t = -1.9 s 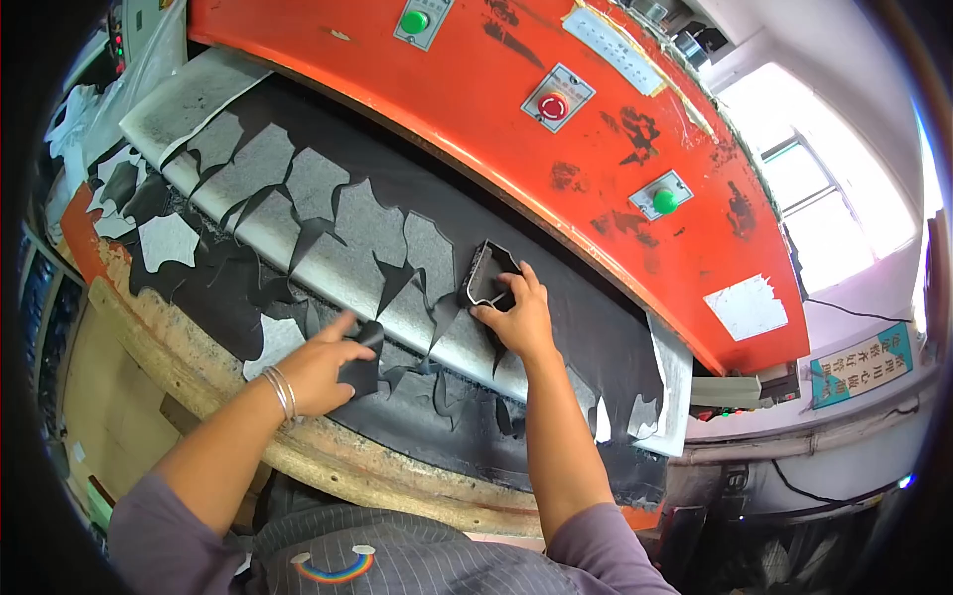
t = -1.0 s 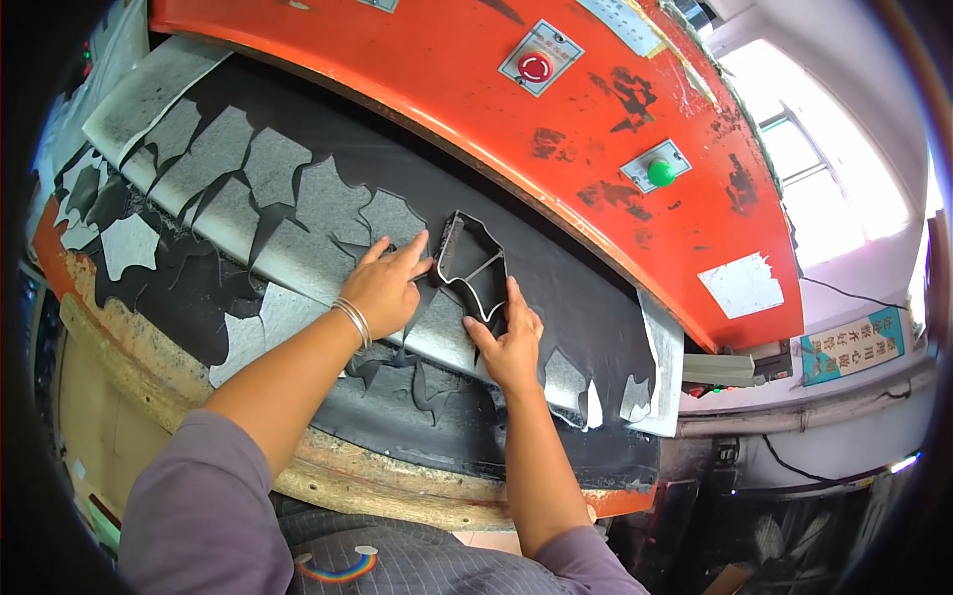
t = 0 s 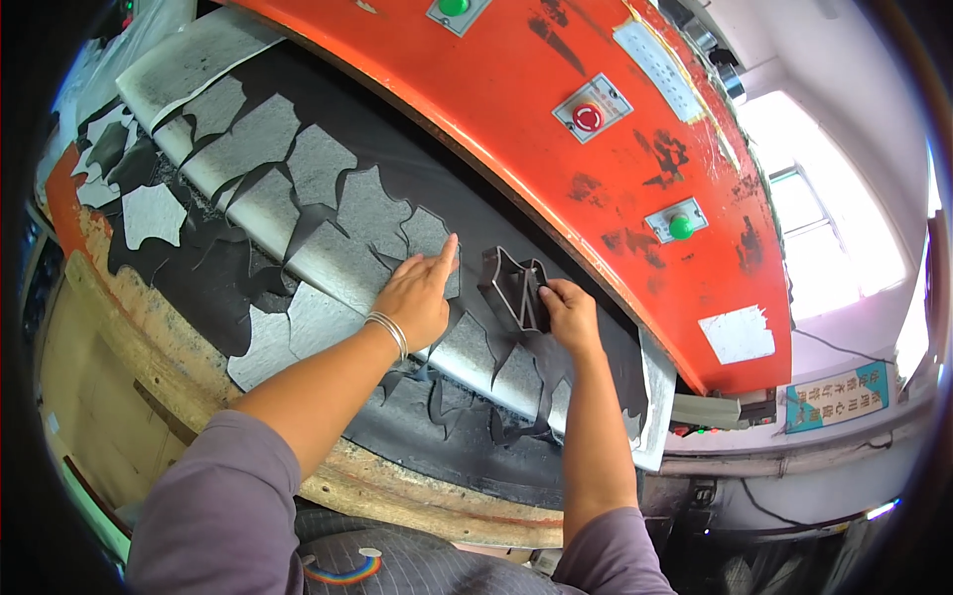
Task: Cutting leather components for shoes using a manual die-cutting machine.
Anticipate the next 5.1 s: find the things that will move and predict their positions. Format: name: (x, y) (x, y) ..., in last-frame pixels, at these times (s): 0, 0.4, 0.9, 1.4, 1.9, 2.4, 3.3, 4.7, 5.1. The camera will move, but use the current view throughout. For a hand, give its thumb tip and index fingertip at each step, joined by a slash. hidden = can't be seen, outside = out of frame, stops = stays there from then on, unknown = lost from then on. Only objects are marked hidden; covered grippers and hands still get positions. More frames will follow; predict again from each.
metal cutting die with diagonal brace: (515, 289) (502, 280) (503, 282) (508, 287) (506, 288) hidden hidden (508, 333) (527, 439)
right hand: (543, 290)/(544, 286) (520, 309)/(541, 291) (519, 329)/(540, 296) (517, 338)/(541, 302) (520, 338)/(541, 299) unknown

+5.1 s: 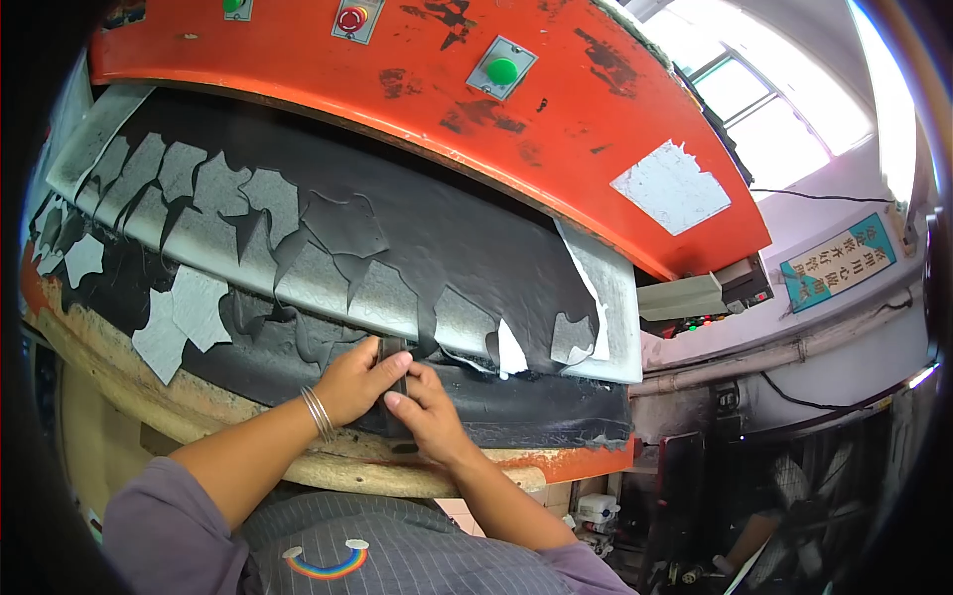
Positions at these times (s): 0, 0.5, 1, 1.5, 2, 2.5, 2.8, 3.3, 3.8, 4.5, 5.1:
metal cutting die with diagonal brace: (393, 381) (394, 420) stops
metal cutting die with wide crossbars: hidden hidden hidden hidden outside outside outside outside (444, 229) (434, 251) (438, 258)
black cut leather piece: (345, 223) (354, 232) (368, 224) (321, 309) (334, 339) (235, 314) (233, 324) (214, 303) stops
left hand: (406, 358)/(399, 360) (335, 225)/(334, 204) (341, 225)/(341, 206) (295, 379)/(282, 375) (346, 322)/(335, 295) (206, 303)/(198, 284) (194, 345)/(185, 318) (211, 331)/(213, 329) (373, 261)/(382, 233) (379, 262)/(377, 208) (379, 266)/(378, 216)
right hand: (386, 401)/(383, 391) (379, 497)/(345, 471) outside unknown

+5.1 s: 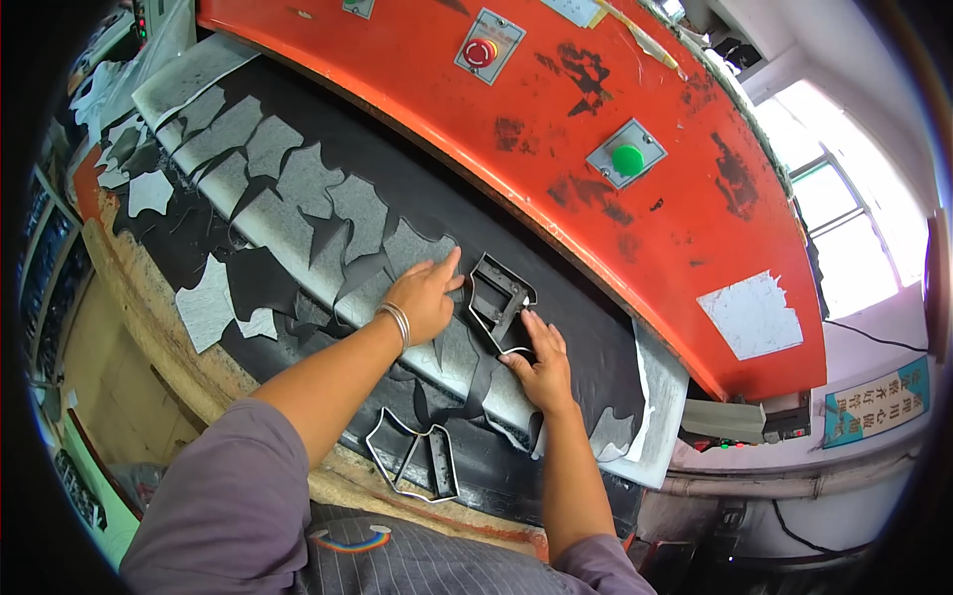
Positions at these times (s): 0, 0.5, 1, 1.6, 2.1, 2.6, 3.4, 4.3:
metal cutting die with wide crossbars: (499, 305) (498, 308) (514, 286) (514, 286) (514, 286) (507, 292) (567, 333) (554, 330)
black cut leather piece: hidden hidden hidden hidden hidden hidden (500, 371) (414, 350)
sliding press table with cutting board: (331, 309) (331, 309) (331, 309) (362, 291) (366, 283) (352, 315) stops
left hand: (439, 298)/(451, 247) (440, 300)/(456, 252) (323, 63)/(325, 82) (401, 409)/(380, 405) (408, 417)/(403, 420) (508, 249)/(490, 252) (511, 425)/(515, 419) (499, 354)/(512, 324)
right hand: (503, 357)/(523, 313) (503, 362)/(520, 318) (598, 269)/(641, 247) (441, 502)/(464, 472) (472, 509)/(481, 473) (484, 335)/(504, 299) (543, 343)/(558, 336) (531, 378)/(557, 354)

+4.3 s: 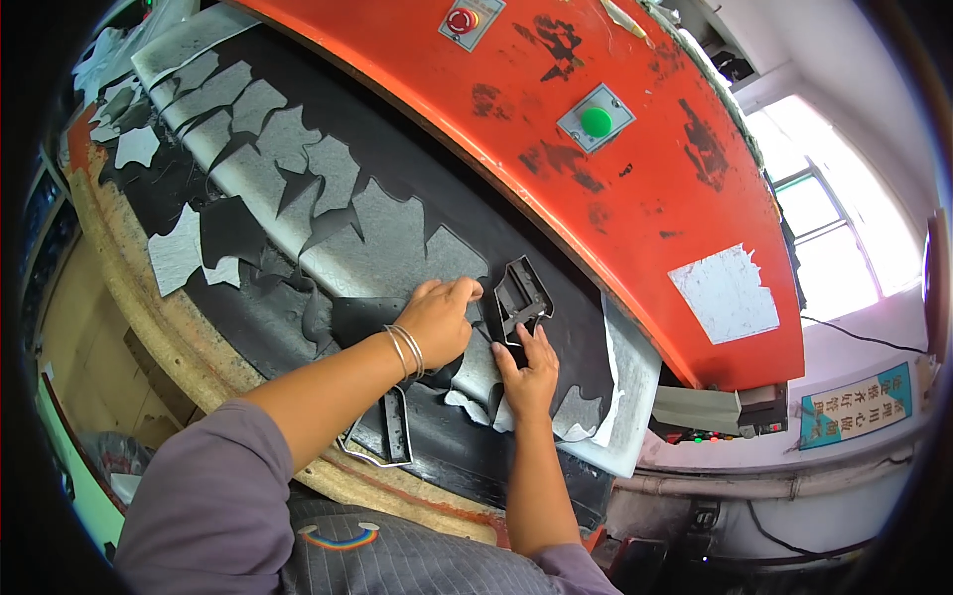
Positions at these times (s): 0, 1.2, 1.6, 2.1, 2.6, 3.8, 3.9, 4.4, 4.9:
metal cutting die with wide crossbars: (518, 300) (515, 300) (518, 288) hidden hidden (536, 394) (540, 429) (581, 366) (559, 333)
black cut leather piece: (365, 320) (365, 320) (365, 320) (365, 320) (421, 251) (303, 332) stops
cut leather piece, grey backing: hidden hidden hidden hidden hidden hidden hidden (456, 414) (444, 371)
sliding press table with cutting board: (313, 286) (313, 286) (313, 286) (313, 286) (347, 217) (327, 297) stops
left hand: (458, 320)/(474, 290) (463, 328)/(475, 298) (389, 116)/(388, 117) (316, 12)/(302, 37) (404, 238)/(393, 215) (549, 341)/(533, 340) (550, 389)/(531, 390) (509, 372)/(513, 347) (510, 356)/(532, 318)
right hand: (493, 350)/(521, 327) (492, 348)/(520, 325) (527, 311)/(579, 285) (532, 183)/(566, 192) (404, 426)/(454, 409) (538, 396)/(537, 368) (539, 440)/(534, 415) (561, 390)/(580, 366) (537, 350)/(563, 330)

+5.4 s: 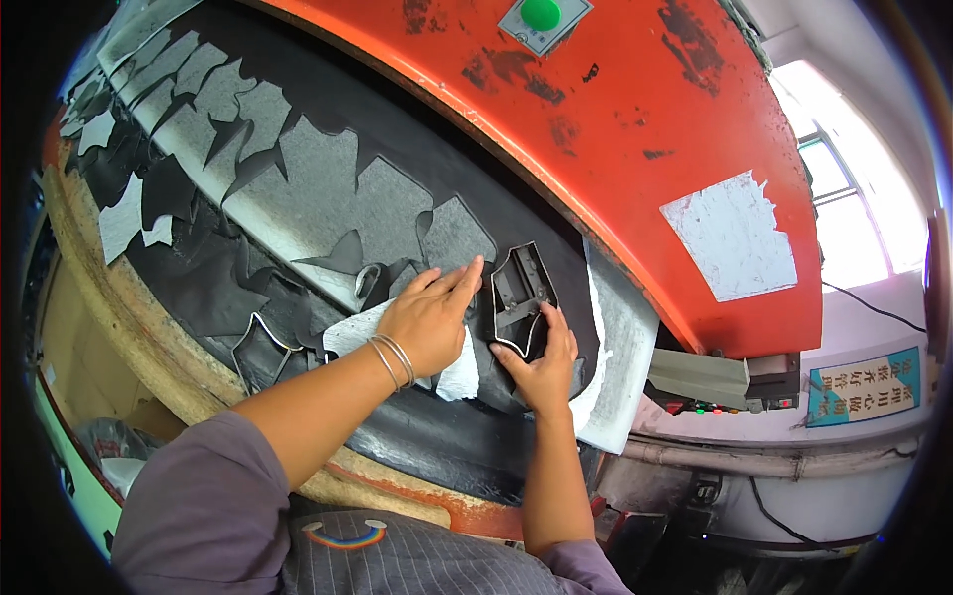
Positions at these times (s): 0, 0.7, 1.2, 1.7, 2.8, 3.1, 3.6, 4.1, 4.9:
metal cutting die with wide crossbars: (520, 300) (512, 303) hidden hidden (537, 265) (524, 288) (582, 406) (584, 319) (576, 310)
cut leather piece, grey backing: hidden hidden hidden hidden hidden hidden (538, 385) (458, 433) (458, 433)
left hand: (452, 316)/(476, 255) (453, 323)/(469, 267) (253, 82)/(243, 61) outside (448, 371)/(453, 365) (512, 264)/(499, 258) (547, 420)/(540, 366) (476, 413)/(467, 379) (530, 347)/(538, 308)
right hand: (491, 352)/(543, 307) (484, 353)/(537, 314) (473, 237)/(558, 177) (451, 74)/(519, 71) (477, 338)/(521, 302) (486, 322)/(521, 293) (572, 409)/(555, 392) (554, 333)/(572, 313) (558, 365)/(590, 310)

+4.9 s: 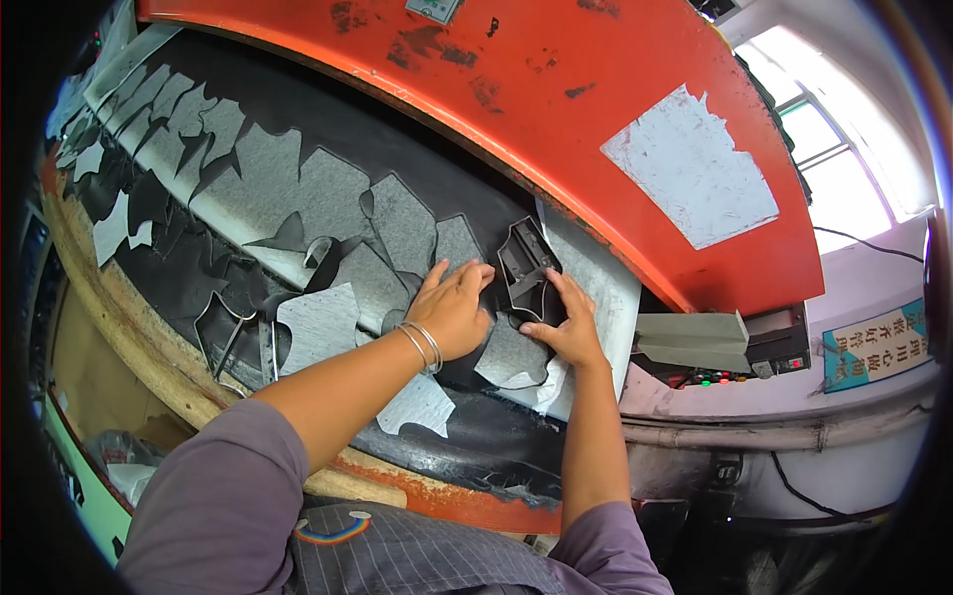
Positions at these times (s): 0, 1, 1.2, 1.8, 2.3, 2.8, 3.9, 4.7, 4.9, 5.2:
metal cutting die with wide crossbars: (527, 271) (497, 289) (497, 289) (497, 289) (497, 289) (497, 289) (380, 461) hidden hidden hidden
cut leather piece, grey backing: (317, 326) (317, 326) (317, 326) (317, 326) (345, 246) (392, 405) (338, 458) (119, 252) (143, 240) (147, 252)
cut leather piece, grey backing: (417, 405) (417, 405) (417, 405) (417, 405) (417, 405) (417, 405) (336, 471) (122, 260) (144, 249) (146, 261)
sliding press table with cutting board: (231, 260) (231, 260) (231, 260) (231, 260) (251, 216) (254, 239) stops
left hand: (478, 312)/(484, 271) (294, 151)/(296, 118) (194, 72)/(184, 62) (226, 136)/(233, 121) (318, 258)/(317, 239) (380, 416)/(378, 399) (344, 432)/(342, 409) (114, 233)/(121, 235) (140, 217)/(139, 209) (142, 233)/(139, 209)
right hand: (520, 334)/(549, 273) (511, 335)/(554, 285) (380, 225)/(429, 169) (330, 355)/(366, 330) (329, 448)/(348, 411) (474, 372)/(506, 341) (384, 492)/(395, 447) (178, 347)/(178, 325) (172, 342)/(180, 330) (172, 326)/(179, 263)

